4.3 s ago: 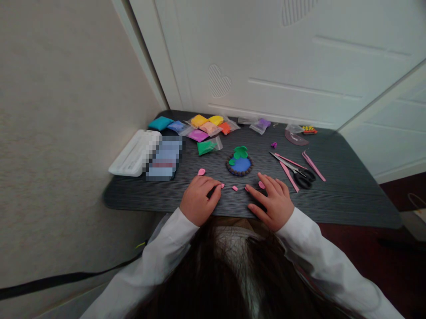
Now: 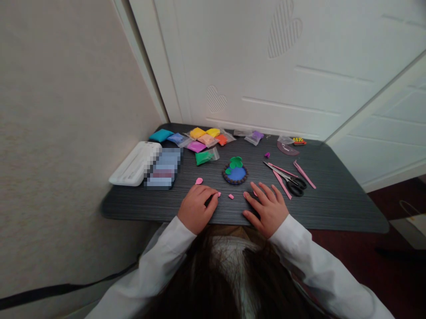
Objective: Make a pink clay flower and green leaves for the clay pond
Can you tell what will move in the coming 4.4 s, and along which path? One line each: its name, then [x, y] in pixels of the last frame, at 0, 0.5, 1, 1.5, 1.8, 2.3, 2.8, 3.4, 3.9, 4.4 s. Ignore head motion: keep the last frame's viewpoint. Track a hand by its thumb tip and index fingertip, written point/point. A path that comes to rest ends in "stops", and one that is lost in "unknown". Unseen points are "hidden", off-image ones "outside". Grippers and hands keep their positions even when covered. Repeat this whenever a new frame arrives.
pink clay piece: [231, 196] [231, 196] [231, 196] [237, 194] [234, 198] [274, 182] [275, 185] [237, 202] [229, 200] [229, 200]
right hand: [247, 213]/[246, 194] [261, 208]/[260, 187] [238, 214]/[235, 194] [236, 211]/[237, 193] [235, 204]/[234, 197] [276, 187]/[273, 180] [276, 188]/[275, 183] [239, 205]/[240, 200] [254, 204]/[252, 190] [259, 209]/[257, 191]

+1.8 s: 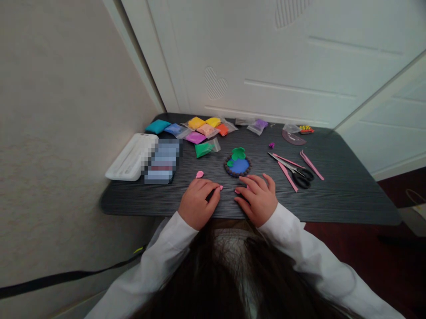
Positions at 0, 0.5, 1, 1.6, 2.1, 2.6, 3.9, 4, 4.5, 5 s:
pink clay piece: [237, 191] [279, 175] [280, 178] [240, 196] [231, 194] stops
right hand: [238, 198]/[236, 191] [282, 181]/[278, 173] [282, 181]/[281, 176] [242, 199]/[243, 194] [258, 198]/[255, 183] [263, 203]/[261, 184] stops

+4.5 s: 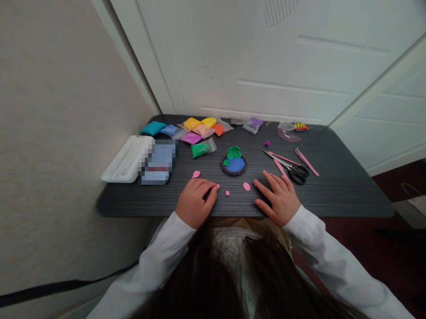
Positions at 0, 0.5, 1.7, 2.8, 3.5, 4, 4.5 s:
pink clay piece: [227, 193] [227, 193] [226, 200] [266, 178] [264, 176] [268, 178] [266, 180]
right hand: [258, 202]/[256, 183] [258, 201]/[257, 182] [228, 204]/[225, 199] [267, 179]/[264, 175] [269, 178]/[266, 174] [265, 181]/[269, 177] [264, 182]/[270, 184]

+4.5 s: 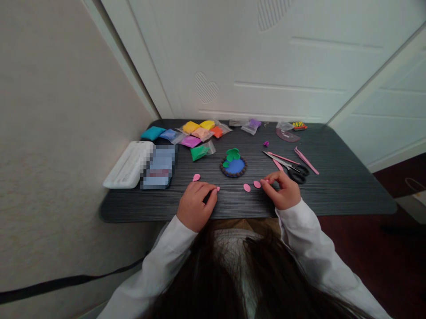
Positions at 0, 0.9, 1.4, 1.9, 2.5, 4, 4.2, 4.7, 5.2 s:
right hand: [263, 183]/[269, 185] [271, 178]/[266, 181] [266, 181]/[270, 180] [266, 181]/[268, 179] [268, 174]/[263, 175] [266, 178]/[265, 178] [266, 180]/[262, 175] [270, 189]/[268, 176] [270, 193]/[266, 178]

